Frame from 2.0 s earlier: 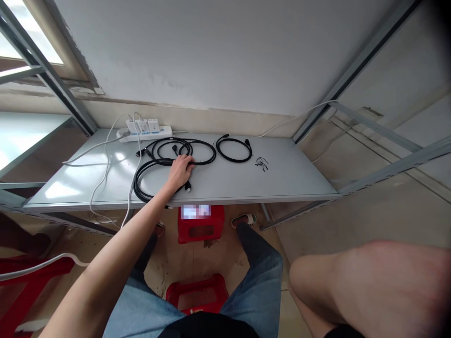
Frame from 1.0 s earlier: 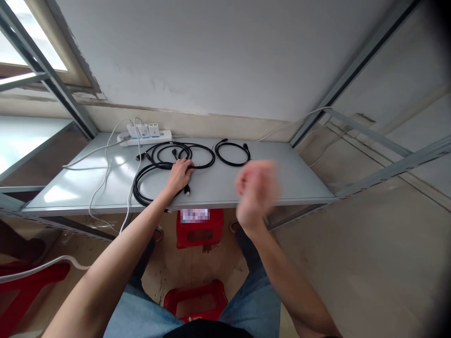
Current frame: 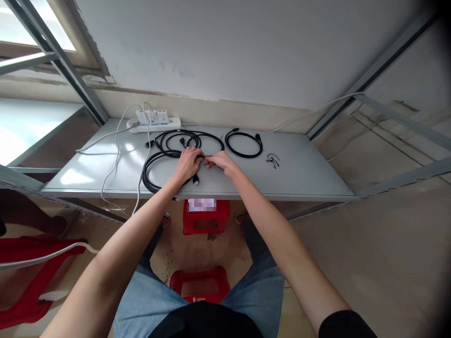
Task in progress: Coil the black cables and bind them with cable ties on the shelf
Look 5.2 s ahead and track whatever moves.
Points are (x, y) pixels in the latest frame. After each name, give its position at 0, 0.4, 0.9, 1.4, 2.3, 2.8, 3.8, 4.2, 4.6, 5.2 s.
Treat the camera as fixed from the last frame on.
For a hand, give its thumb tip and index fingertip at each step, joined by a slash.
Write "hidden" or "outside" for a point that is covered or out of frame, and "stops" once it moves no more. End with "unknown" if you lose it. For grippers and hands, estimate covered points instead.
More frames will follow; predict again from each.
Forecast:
thin black cable tie: (205, 159) (209, 159) (217, 154) (211, 157) stops
right hand: (203, 157)/(205, 162) (208, 162)/(211, 166) (217, 153)/(214, 162) (212, 158)/(212, 162) (211, 159)/(215, 162) (211, 157)/(215, 162) (215, 156)/(212, 162) (216, 156)/(213, 162) (214, 157)/(213, 162) (209, 160)/(210, 163)

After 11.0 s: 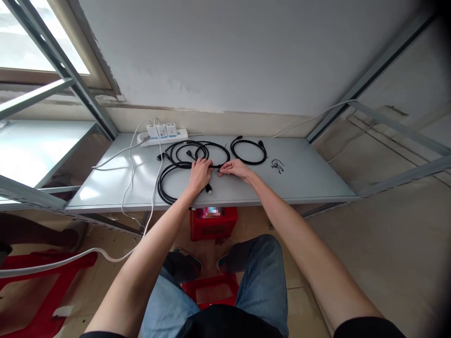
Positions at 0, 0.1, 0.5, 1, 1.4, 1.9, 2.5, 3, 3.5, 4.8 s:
right hand: (216, 171)/(220, 171) (215, 169)/(219, 172) (214, 165)/(218, 172) (213, 167)/(216, 170) (213, 166)/(216, 170) (213, 168)/(217, 170) (218, 167)/(222, 170) (221, 167)/(223, 170) (225, 166)/(223, 168) (220, 170)/(217, 171)

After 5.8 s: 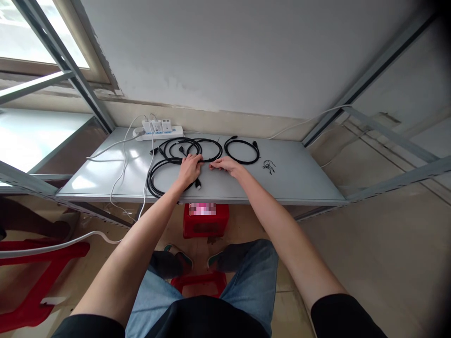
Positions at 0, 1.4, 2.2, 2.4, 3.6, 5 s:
thin black cable tie: (210, 164) (213, 163) (210, 164) (210, 165) (208, 167) (249, 169)
right hand: (209, 165)/(210, 167) (212, 163)/(211, 165) (210, 164)/(210, 165) (209, 165)/(210, 167) (214, 176)/(209, 172) (252, 171)/(248, 175)

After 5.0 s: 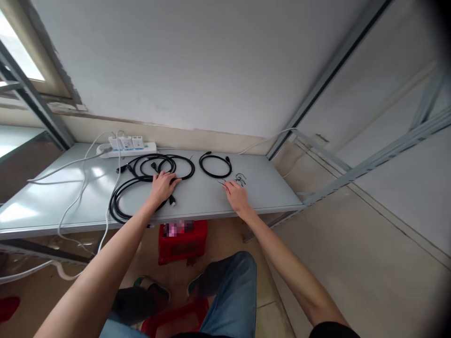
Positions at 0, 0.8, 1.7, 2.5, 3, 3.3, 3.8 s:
coiled black cable: (174, 167) (175, 166) (175, 159) (185, 179) (172, 175) (178, 170) (174, 170)
left hand: (179, 179)/(177, 182) (178, 175)/(176, 180) (177, 165)/(175, 171) (177, 185)/(174, 189) (184, 191)/(181, 187) (174, 180)/(182, 181) (173, 182)/(176, 184)
right hand: (224, 185)/(222, 189) (220, 183)/(216, 183) (215, 180)/(212, 182) (213, 185)/(213, 186) (213, 184)/(212, 183) (213, 184)/(211, 183) (208, 183)/(204, 182)

